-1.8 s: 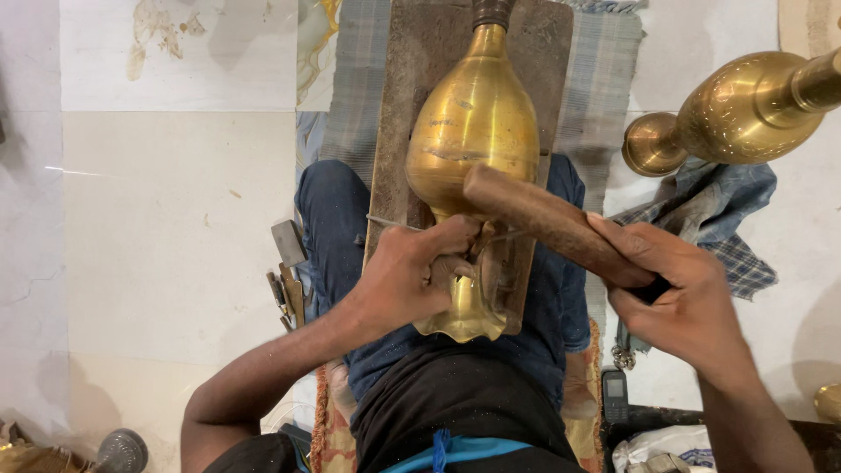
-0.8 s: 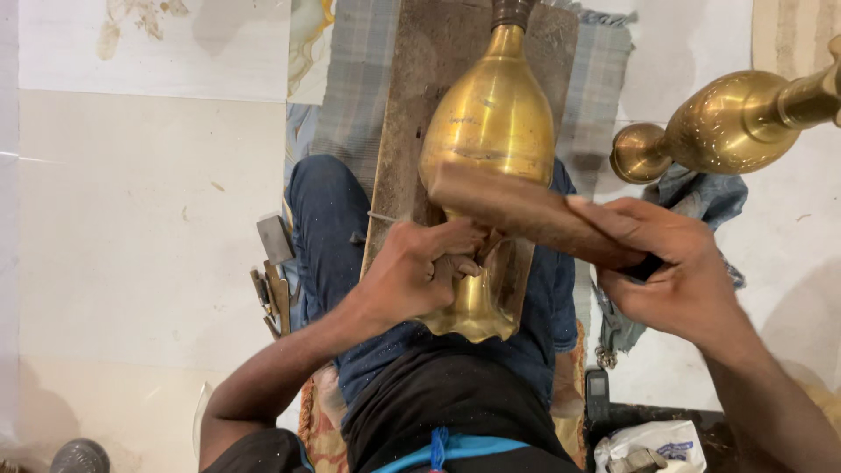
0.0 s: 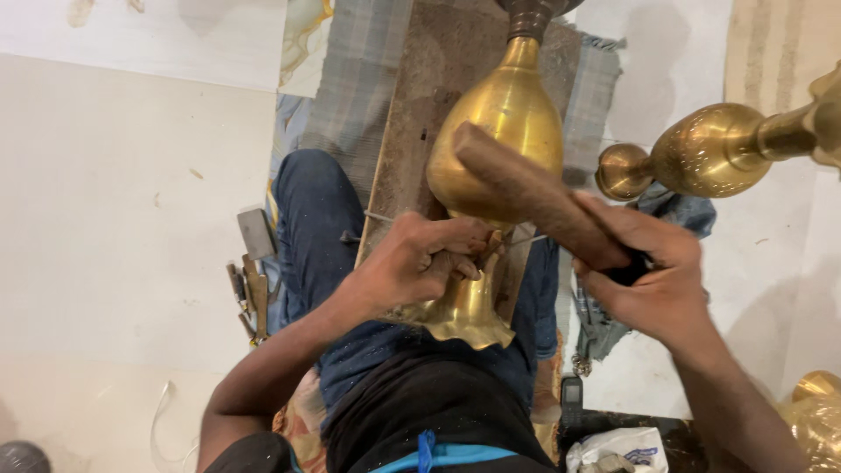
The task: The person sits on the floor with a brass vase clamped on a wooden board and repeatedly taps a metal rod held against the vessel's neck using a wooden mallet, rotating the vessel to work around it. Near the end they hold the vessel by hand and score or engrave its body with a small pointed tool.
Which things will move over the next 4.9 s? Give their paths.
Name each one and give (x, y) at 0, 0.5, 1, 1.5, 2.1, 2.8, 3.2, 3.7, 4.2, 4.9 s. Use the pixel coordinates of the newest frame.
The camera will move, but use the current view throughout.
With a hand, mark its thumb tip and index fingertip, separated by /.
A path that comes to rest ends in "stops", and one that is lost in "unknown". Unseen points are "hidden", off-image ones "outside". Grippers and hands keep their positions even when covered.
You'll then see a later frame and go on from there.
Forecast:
wooden stick mallet: (547, 204) (580, 164) (503, 225) (537, 184) (509, 184) (577, 199) (569, 208) (549, 157) (540, 156) (521, 177)
small metal chisel: (489, 247) (481, 251) (474, 250) (467, 250) (454, 244) (479, 229) (497, 238) (487, 237) (487, 237) (474, 231)
left hand: (443, 265)/(490, 232) (442, 271)/(479, 241) (441, 268)/(472, 229) (441, 258)/(473, 228) (442, 257)/(459, 225) (472, 257)/(482, 217) (465, 257)/(493, 218) (462, 262)/(481, 219) (458, 266)/(480, 223) (461, 247)/(475, 212)
right hand: (587, 270)/(583, 200) (588, 264)/(575, 182) (595, 266)/(543, 195) (586, 264)/(564, 189) (593, 251)/(537, 188) (549, 265)/(589, 197) (585, 272)/(603, 208) (611, 237)/(590, 163) (594, 234)/(554, 166) (585, 241)/(557, 166)

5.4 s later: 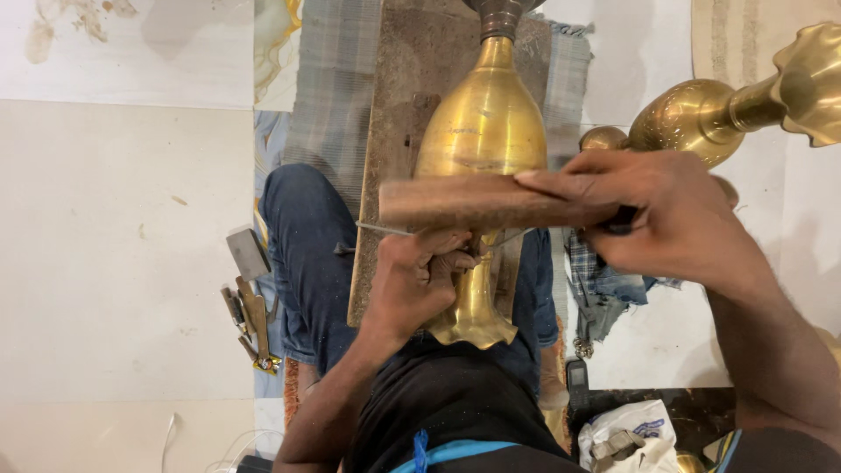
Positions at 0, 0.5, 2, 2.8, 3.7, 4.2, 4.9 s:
wooden stick mallet: (502, 204) (467, 154) (487, 130) (488, 173) (487, 143) (479, 199) (602, 218)
small metal chisel: (474, 244) (464, 236) (459, 238) (454, 237) (455, 234) (447, 241) (363, 229)
left hand: (459, 250)/(478, 217) (456, 254)/(465, 218) (454, 255)/(457, 219) (445, 250)/(459, 221) (442, 249)/(456, 222) (436, 255)/(446, 220) (384, 240)/(369, 216)
right hand: (596, 230)/(545, 167) (580, 211)/(509, 160) (565, 198)/(535, 167) (572, 219)/(514, 159) (575, 215)/(511, 157) (572, 203)/(499, 151) (531, 273)/(545, 257)

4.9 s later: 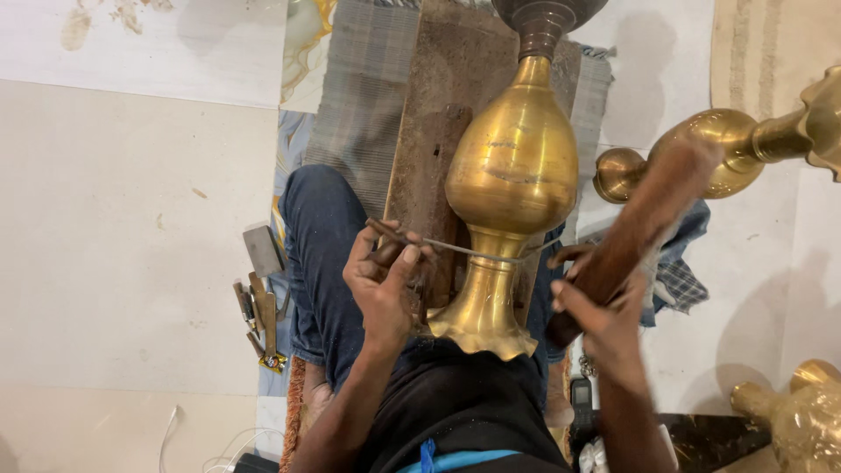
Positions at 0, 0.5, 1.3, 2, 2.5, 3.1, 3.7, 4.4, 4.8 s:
wooden stick mallet: (631, 239) (588, 233) (570, 243) (614, 333) (610, 283) (579, 271) (606, 265) (649, 220) (595, 231)
small metal chisel: (393, 235) (449, 270) (453, 262) (513, 230) (572, 245) (572, 247) (580, 235) (577, 238) (559, 230)
left hand: (413, 247)/(400, 223) (473, 289)/(458, 262) (473, 281)/(462, 254) (551, 250)/(563, 203) (532, 256)/(594, 228) (525, 258)/(576, 235) (538, 252)/(582, 227) (521, 261)/(575, 227) (509, 249)/(564, 221)
right hand: (556, 288)/(571, 274) (528, 277)/(537, 275) (520, 282)/(527, 275) (532, 296)/(552, 294) (553, 316)/(563, 302) (557, 322)/(582, 294) (619, 328)/(657, 279) (634, 314)/(665, 256) (615, 312)/(634, 252)

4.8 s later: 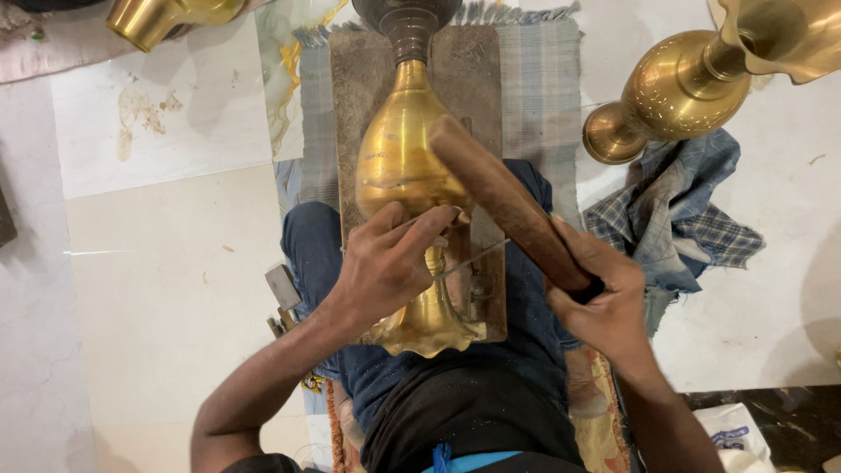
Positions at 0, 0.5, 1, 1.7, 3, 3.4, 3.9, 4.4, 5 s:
wooden stick mallet: (513, 208) (522, 214) (520, 178) (484, 213) (401, 210) (430, 186) (435, 168) (398, 176) (389, 189)
small metal chisel: (459, 217) (461, 225) (459, 224) (430, 225) hidden (399, 222) (402, 227) (398, 224) (378, 223)
left hand: (421, 246)/(451, 208) (425, 241)/(452, 213) (423, 256)/(450, 209) (400, 246)/(422, 207) (412, 258)/(418, 207) (393, 234)/(389, 210) (391, 238)/(393, 219) (383, 232)/(386, 215) (374, 225)/(370, 211)
right hand: (556, 286)/(556, 220) (551, 292)/(562, 234) (550, 257)/(558, 189) (540, 281)/(531, 213) (494, 237)/(444, 162) (504, 248)/(463, 179) (511, 247)/(474, 174) (496, 229)/(421, 185) (481, 235)/(411, 166)

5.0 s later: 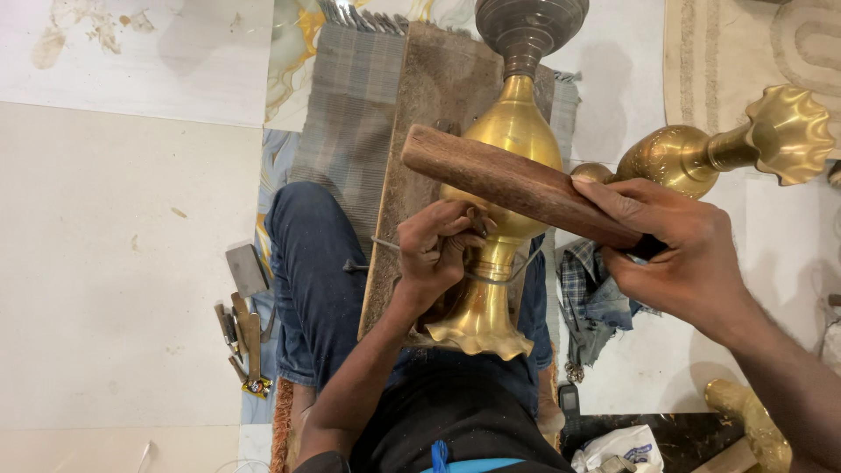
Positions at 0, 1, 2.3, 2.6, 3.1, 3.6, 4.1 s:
wooden stick mallet: (528, 192) (477, 200) (487, 339) (522, 301) (563, 270) (571, 274) (572, 276)
small metal chisel: (478, 221) hidden (422, 258) (433, 266) (458, 247) (502, 210) (533, 223)
left hand: (465, 222)/(480, 208) (470, 221)/(482, 206) (435, 284)/(421, 247) (445, 289)/(431, 249) (464, 263)/(461, 234) (499, 221)/(513, 186) (497, 232)/(539, 209)
right hand: (611, 252)/(580, 176) (584, 218)/(512, 170) (525, 371)/(541, 349) (529, 352)/(537, 335) (514, 325)/(520, 308) (542, 316)/(543, 292) (562, 331)/(545, 291)

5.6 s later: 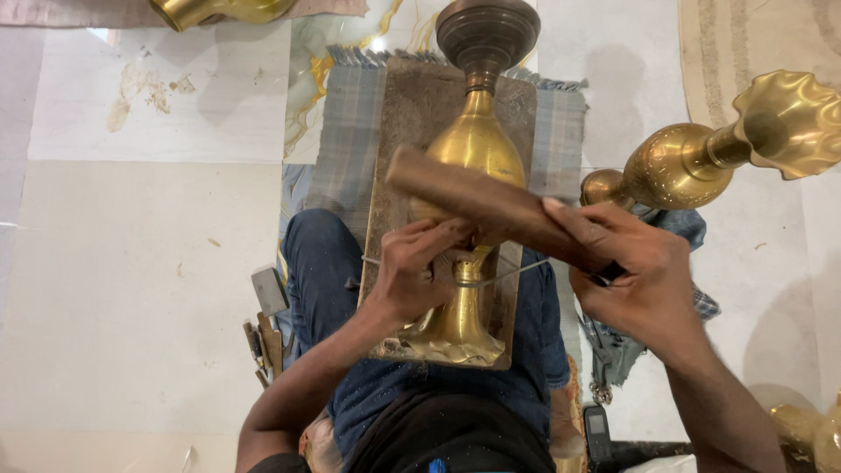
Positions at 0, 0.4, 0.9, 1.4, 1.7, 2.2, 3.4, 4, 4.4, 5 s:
wooden stick mallet: (502, 213) (528, 206) (482, 220) (463, 181) (471, 194) (471, 198) (459, 195) (566, 323) (551, 306) (568, 308)
small metal chisel: (469, 240) (468, 235) (463, 232) (458, 228) (448, 230) (446, 234) (387, 221) (393, 276) (439, 259) (470, 223)
left hand: (454, 253)/(474, 222) (440, 246)/(463, 217) (439, 242)/(456, 219) (444, 243)/(453, 215) (437, 234)/(444, 210) (429, 230)/(445, 216) (395, 232)/(377, 204) (404, 299)/(395, 259) (449, 286)/(454, 239) (471, 232)/(475, 209)
right hand: (580, 266)/(551, 200) (574, 271)/(572, 204) (574, 263)/(543, 198) (549, 241)/(501, 170) (555, 248)/(508, 179) (553, 246)/(508, 181) (505, 260)/(492, 199) (505, 355)/(514, 345) (499, 361)/(501, 341) (496, 358)/(509, 337)

